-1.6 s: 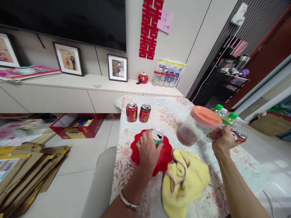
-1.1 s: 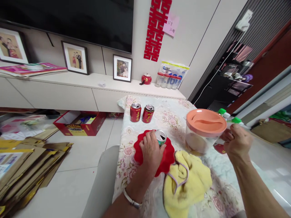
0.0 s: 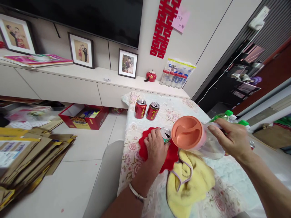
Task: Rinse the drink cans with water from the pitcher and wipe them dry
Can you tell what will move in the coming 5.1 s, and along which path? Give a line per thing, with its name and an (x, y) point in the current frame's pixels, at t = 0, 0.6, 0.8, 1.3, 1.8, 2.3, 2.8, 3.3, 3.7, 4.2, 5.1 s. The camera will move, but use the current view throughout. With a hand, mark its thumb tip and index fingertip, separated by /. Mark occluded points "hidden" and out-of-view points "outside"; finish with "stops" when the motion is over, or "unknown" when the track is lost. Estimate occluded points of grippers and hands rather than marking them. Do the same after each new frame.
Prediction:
clear pitcher with orange lid: (197, 137) (196, 136) (196, 136) (196, 136) (196, 135) (196, 135) (196, 135) (196, 135) (196, 135) (195, 135) (191, 136)
right hand: (209, 127)/(216, 134) (204, 125)/(214, 133) (203, 126)/(214, 133) (200, 125)/(214, 132) (200, 125)/(213, 131) (199, 125)/(212, 132) (200, 125)/(211, 131) (199, 125)/(210, 131) (199, 125)/(212, 131) (200, 125)/(212, 133) (203, 124)/(211, 134)

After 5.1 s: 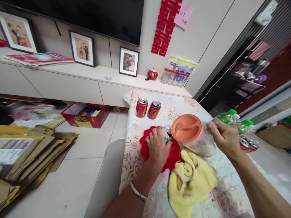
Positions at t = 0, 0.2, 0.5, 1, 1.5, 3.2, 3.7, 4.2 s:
clear pitcher with orange lid: (194, 135) (194, 134) (206, 127) (207, 126) (209, 127) stops
green drink can: (166, 136) (167, 135) (166, 137) (165, 137) (165, 138) (166, 141) (169, 145) (171, 150)
yellow towel: (191, 180) (191, 180) (191, 180) (191, 180) (191, 180) (191, 152) (183, 148) (187, 155)
left hand: (168, 141)/(161, 129) (168, 141)/(161, 128) (168, 140)/(161, 129) (166, 141)/(160, 129) (166, 141)/(162, 130) (171, 145)/(168, 132) (172, 141)/(170, 138) (175, 149)/(173, 142)
right hand: (207, 123)/(214, 133) (209, 123)/(216, 133) (237, 120)/(239, 133) (238, 128)/(234, 138) (222, 150)/(221, 147) (190, 147)/(183, 132) (174, 144)/(173, 142) (184, 145)/(181, 142)

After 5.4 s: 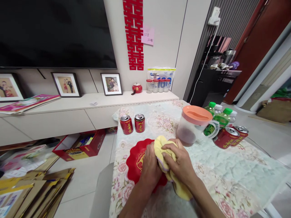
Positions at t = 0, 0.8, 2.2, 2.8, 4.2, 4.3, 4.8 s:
green drink can: hidden (161, 152) (163, 154) (156, 150) (161, 153) (162, 154) (155, 151)
yellow towel: (170, 163) (177, 168) (179, 174) (176, 170) (178, 171) (178, 172) (174, 173)
left hand: (164, 154)/(160, 145) (171, 159)/(157, 137) (170, 159)/(158, 141) (166, 153)/(148, 138) (171, 160)/(156, 141) (172, 161)/(157, 141) (165, 154)/(149, 139)
right hand: (166, 153)/(162, 149) (172, 148)/(166, 144) (171, 145)/(168, 145) (169, 151)/(168, 149) (173, 149)/(168, 142) (173, 147)/(166, 143) (167, 148)/(161, 147)

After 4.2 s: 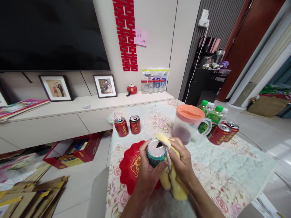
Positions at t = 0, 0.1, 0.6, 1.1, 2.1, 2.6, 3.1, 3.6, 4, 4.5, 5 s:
green drink can: (156, 154) (157, 154) (150, 152) (154, 152) (152, 152) (158, 156) (155, 154) (157, 152) (158, 156) (161, 159) (161, 157)
yellow towel: (172, 171) (173, 171) (169, 173) (171, 171) (170, 171) (175, 177) (172, 173) (173, 173) (179, 166) (177, 169) (182, 170)
left hand: (166, 160)/(151, 141) (167, 161)/(152, 142) (160, 155)/(144, 140) (162, 156)/(149, 141) (161, 154)/(147, 141) (168, 162)/(154, 143) (164, 156)/(148, 138) (162, 158)/(151, 139) (164, 159)/(154, 141) (162, 165)/(161, 145) (166, 162)/(158, 143)
right hand: (168, 148)/(163, 142) (168, 147)/(161, 143) (162, 148)/(156, 148) (167, 150)/(163, 144) (166, 151)/(163, 146) (166, 145)/(161, 144) (167, 148)/(162, 145) (169, 144)/(164, 142) (177, 149)/(167, 143) (171, 155)/(165, 152) (182, 151)/(174, 146)

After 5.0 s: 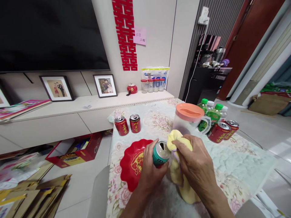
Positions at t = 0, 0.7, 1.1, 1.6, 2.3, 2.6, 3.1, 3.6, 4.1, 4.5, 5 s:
green drink can: (161, 154) (158, 154) (159, 153) (154, 152) (157, 154) (150, 151) (154, 151) (151, 151) (161, 157) (149, 151) (154, 152)
yellow towel: (181, 167) (181, 166) (174, 173) (174, 178) (175, 181) (171, 179) (172, 179) (170, 177) (175, 181) (175, 168) (173, 175)
left hand: (165, 159)/(158, 141) (165, 158)/(153, 139) (165, 159)/(154, 142) (165, 155)/(148, 139) (165, 159)/(152, 139) (159, 151)/(142, 142) (158, 154)/(149, 141) (158, 153)/(145, 142) (168, 163)/(156, 143) (157, 153)/(142, 140) (160, 156)/(149, 140)
right hand: (181, 149)/(173, 144) (182, 142)/(176, 139) (169, 142)/(164, 140) (166, 147)/(162, 147) (165, 145)/(160, 144) (162, 149)/(159, 147) (166, 146)/(161, 143) (166, 151)/(163, 147) (169, 142)/(165, 141) (181, 148)/(176, 129) (172, 152)/(170, 135)

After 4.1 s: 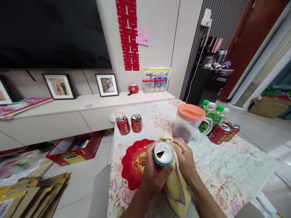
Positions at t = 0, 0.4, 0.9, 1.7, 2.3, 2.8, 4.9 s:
green drink can: (163, 157) (151, 150) (156, 151) (156, 154) (154, 151) (162, 153) (162, 159)
yellow towel: (176, 180) (177, 168) (174, 174) (175, 180) (173, 180) (177, 181) (182, 179)
left hand: (169, 163)/(158, 143) (158, 153)/(144, 139) (162, 156)/(151, 140) (165, 160)/(153, 142) (163, 154)/(148, 137) (166, 159)/(156, 142) (170, 168)/(154, 147)
right hand: (171, 142)/(166, 141) (183, 148)/(178, 129) (173, 152)/(172, 135) (171, 147)/(168, 145) (169, 148)/(165, 145) (175, 145)/(171, 142) (172, 141)/(166, 145)

